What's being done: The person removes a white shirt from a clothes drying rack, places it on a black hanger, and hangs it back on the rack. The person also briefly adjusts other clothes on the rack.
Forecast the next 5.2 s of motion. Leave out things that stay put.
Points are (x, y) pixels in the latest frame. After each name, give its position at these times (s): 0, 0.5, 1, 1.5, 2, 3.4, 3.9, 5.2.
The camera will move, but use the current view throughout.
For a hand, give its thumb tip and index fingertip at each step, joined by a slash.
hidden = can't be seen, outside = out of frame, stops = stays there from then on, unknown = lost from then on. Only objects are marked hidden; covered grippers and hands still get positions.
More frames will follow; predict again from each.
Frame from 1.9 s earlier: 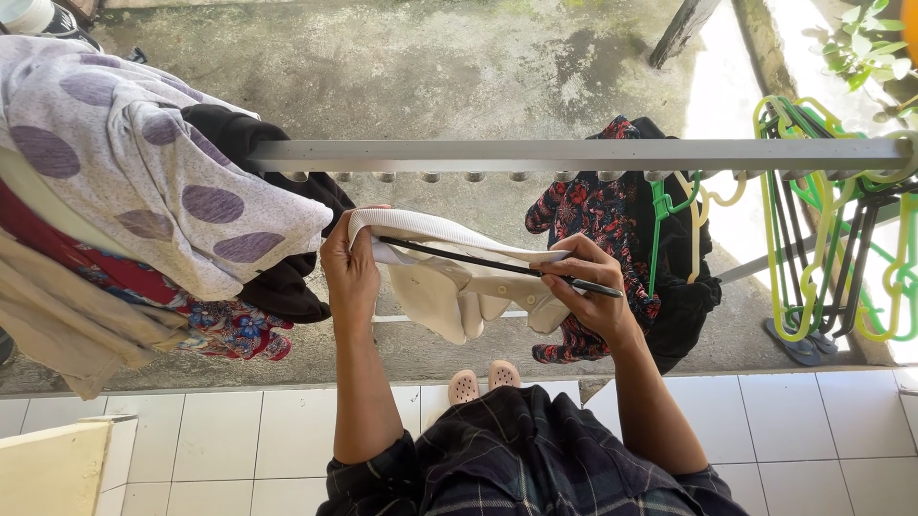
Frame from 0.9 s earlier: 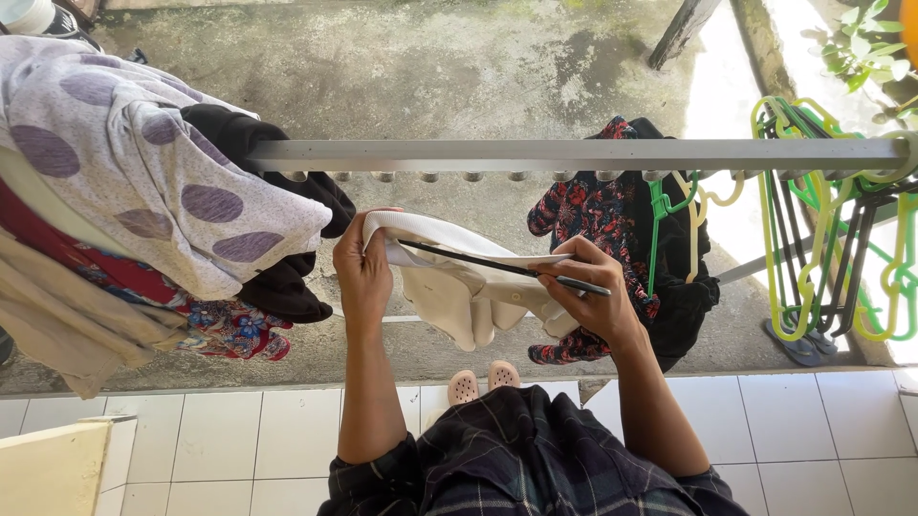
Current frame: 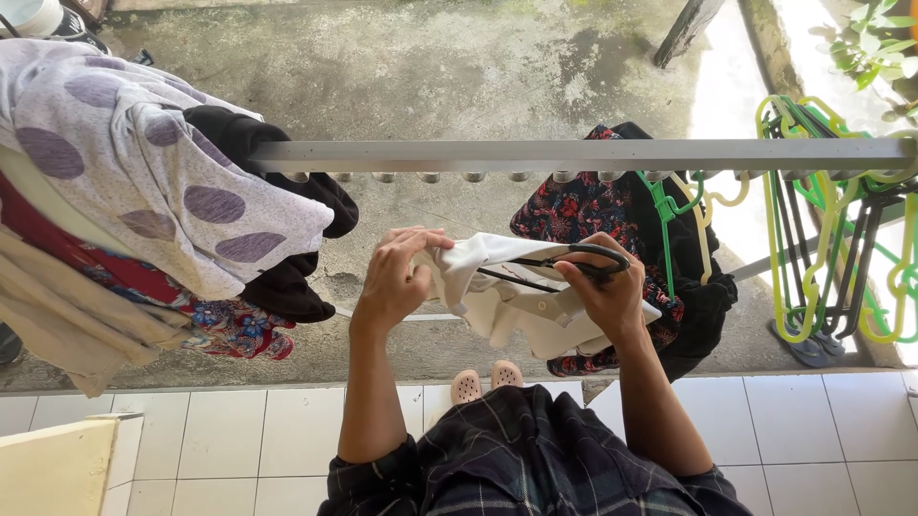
white collared shirt: (514, 294) (511, 293) (500, 299) (501, 298) (503, 295) (511, 302) (514, 298) (534, 296)
black plastic hanger: (559, 268) (573, 266) (572, 269) (573, 270) (578, 267) (582, 266) (581, 267) (574, 270)
left hand: (417, 272)/(452, 248) (443, 256)/(436, 255) (424, 255)/(440, 270) (426, 253)/(426, 259) (418, 240)/(421, 244) (442, 253)/(439, 260) (451, 257)/(453, 253) (483, 259)/(484, 260)
right hand: (559, 261)/(557, 263) (576, 259)/(572, 259) (575, 257)/(571, 260) (571, 262)/(567, 265) (572, 261)/(571, 266) (572, 259)/(573, 267) (574, 259)/(575, 268) (563, 262)/(560, 270)

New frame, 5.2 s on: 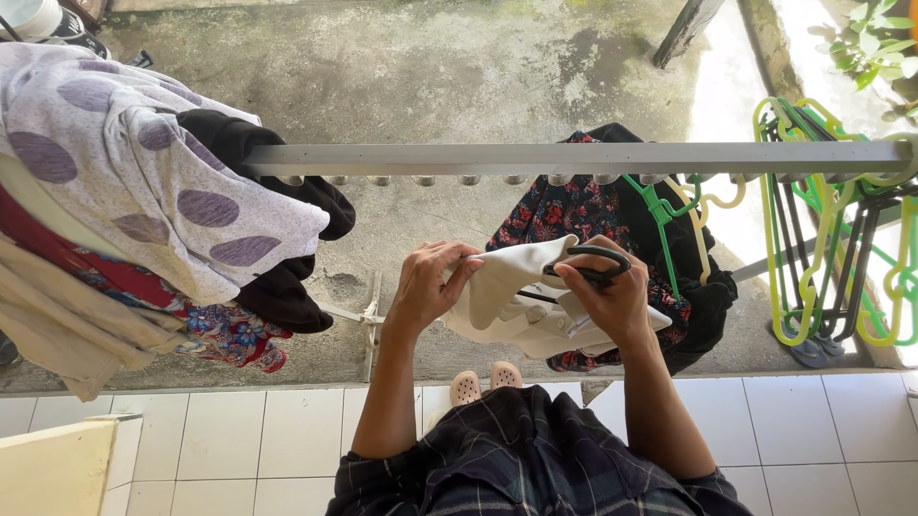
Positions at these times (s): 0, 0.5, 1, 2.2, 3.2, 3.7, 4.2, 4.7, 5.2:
white collared shirt: (531, 298) (522, 301) (498, 291) (478, 284) (479, 302) (467, 298) (475, 279) (474, 273) (482, 286)
black plastic hanger: (571, 272) (560, 273) (544, 267) (503, 246) (502, 255) (494, 251) (467, 238) (443, 238) (436, 246)
left hand: (480, 260)/(481, 262) (500, 276)/(493, 268) (468, 272)/(460, 266) (425, 258)/(417, 253) (439, 267)/(436, 258) (429, 264)/(431, 254) (407, 261)/(404, 253) (389, 258)/(391, 255) (380, 261)/(383, 258)
right hand: (560, 264)/(557, 272) (547, 268)/(547, 270) (580, 255)/(574, 250) (588, 251)/(556, 251) (563, 282)/(562, 291) (554, 281)/(558, 275) (568, 261)/(581, 249) (592, 246)/(593, 236) (602, 260)/(590, 248)

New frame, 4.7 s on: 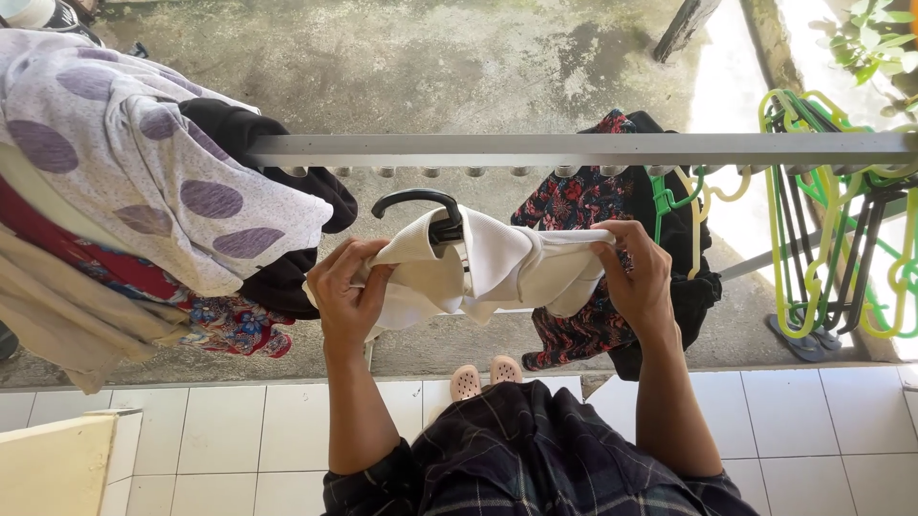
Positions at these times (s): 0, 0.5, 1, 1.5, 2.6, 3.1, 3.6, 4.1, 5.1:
white collared shirt: (480, 268) (489, 281) (474, 286) (491, 284) (512, 282) (515, 280) (524, 285) (534, 276) (531, 278)
black plastic hanger: (449, 234) (443, 241) (467, 239) (531, 248) (565, 250) (568, 247) (576, 243) (611, 228) (624, 225)
left hand: (396, 254)/(398, 250) (387, 256)/(390, 254) (404, 259)/(405, 255) (460, 266)/(460, 258) (490, 267)/(488, 257) (493, 264)/(493, 254) (502, 263)/(503, 251) (413, 238)/(442, 254) (426, 252)/(424, 244)
right hand: (599, 241)/(600, 231) (609, 255)/(596, 243) (631, 239)/(607, 231) (571, 267)/(560, 247) (584, 264)/(569, 249) (579, 276)/(579, 256) (569, 261)/(576, 268) (597, 242)/(609, 263) (610, 237)/(618, 263)

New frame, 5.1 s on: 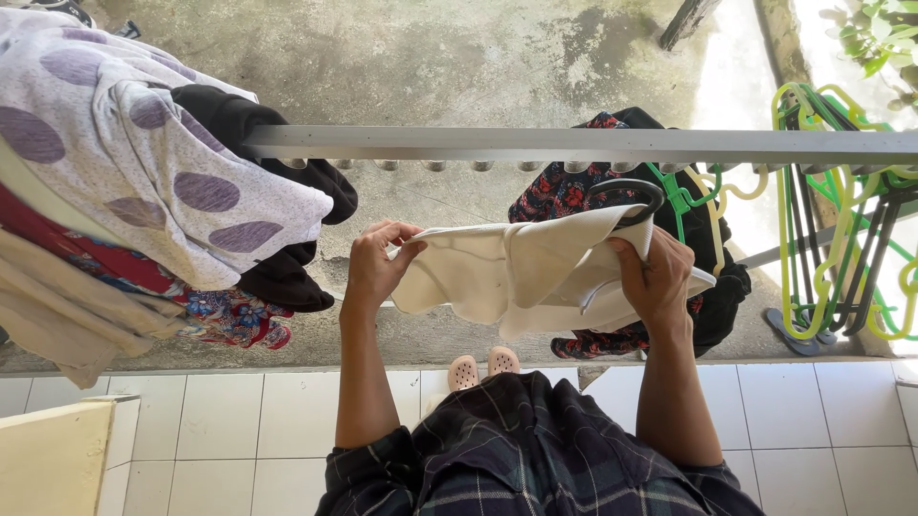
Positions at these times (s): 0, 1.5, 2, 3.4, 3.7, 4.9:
white collared shirt: (534, 272) (517, 286) (518, 287) (549, 255) (561, 246) (578, 240)
black plastic hanger: (631, 219) (558, 241) (573, 249) (650, 213) (659, 207) (657, 204)
left hand: (426, 243)/(424, 235) (511, 251)/(503, 249) (519, 258)/(511, 254) (601, 288)/(603, 234) (623, 303)/(619, 239) (622, 315)/(616, 247)
right hand: (617, 232)/(624, 258) (559, 254)/(570, 257) (574, 255)/(556, 258) (666, 206)/(656, 193) (683, 199)/(676, 180) (661, 190)/(661, 169)

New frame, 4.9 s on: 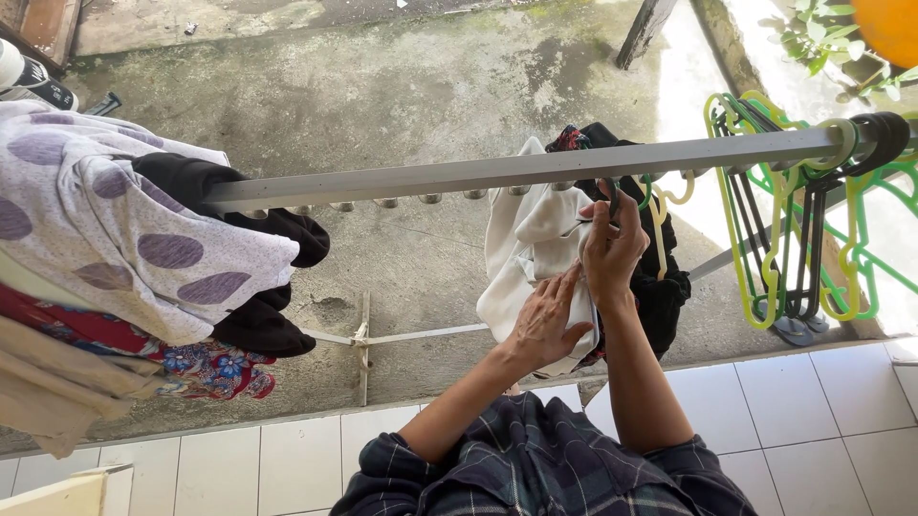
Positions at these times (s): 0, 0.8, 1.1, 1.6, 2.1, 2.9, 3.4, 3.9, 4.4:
left hand: (592, 326)/(577, 261) (592, 330)/(579, 263) (592, 332)/(578, 263) (589, 333)/(580, 267) (590, 332)/(580, 266) (598, 319)/(577, 253) (589, 313)/(568, 247) (592, 310)/(572, 241) (554, 262)/(546, 224)

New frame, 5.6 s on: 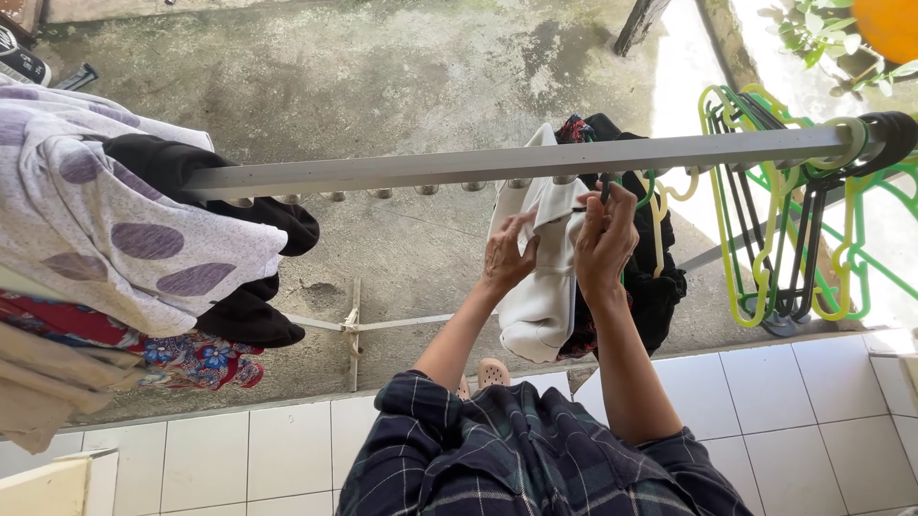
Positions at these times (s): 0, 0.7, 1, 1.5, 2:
white collared shirt: (542, 247) (541, 247) (539, 252) (522, 271) (522, 271)
left hand: (538, 237)/(537, 214) (555, 285)/(530, 265) (568, 289)/(542, 266) (549, 279)/(542, 252) (438, 207)/(422, 179)
right hand: (597, 197)/(600, 186) (564, 277)/(586, 265) (566, 270)/(585, 284) (611, 228)/(618, 210) (637, 165)/(653, 126)

